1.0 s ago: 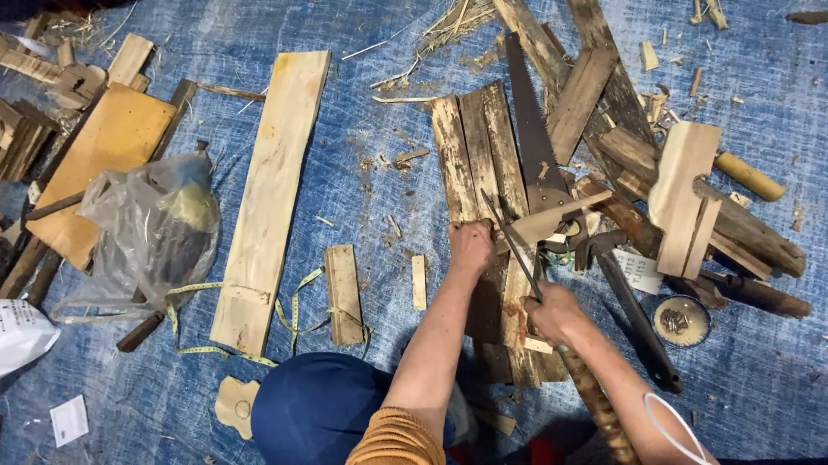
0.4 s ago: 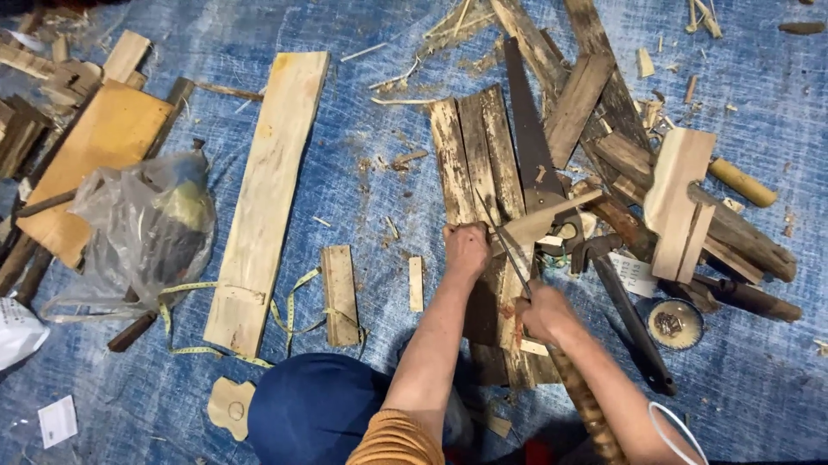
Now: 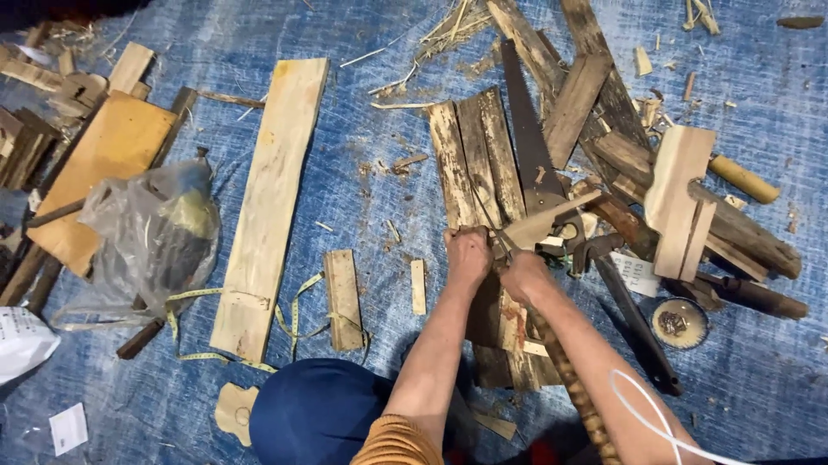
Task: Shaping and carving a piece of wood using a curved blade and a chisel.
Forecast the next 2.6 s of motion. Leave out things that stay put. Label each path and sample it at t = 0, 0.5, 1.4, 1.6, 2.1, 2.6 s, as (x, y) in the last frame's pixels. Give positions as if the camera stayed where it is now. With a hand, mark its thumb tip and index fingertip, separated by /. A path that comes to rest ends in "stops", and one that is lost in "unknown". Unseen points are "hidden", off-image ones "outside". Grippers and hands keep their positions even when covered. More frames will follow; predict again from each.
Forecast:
long curved blade with wooden handle: (536, 318) (540, 318) (566, 353) (561, 353) (557, 352) (554, 350)
left hand: (483, 248)/(486, 248) (493, 241)/(490, 244) (469, 239)/(476, 253) (469, 251)/(474, 258) (470, 245)/(477, 249) (468, 240)/(476, 245)
right hand: (506, 274)/(513, 263) (505, 279)/(510, 278) (528, 306)/(527, 310) (524, 308)/(524, 314) (519, 310)/(520, 316) (514, 310)/(522, 290)

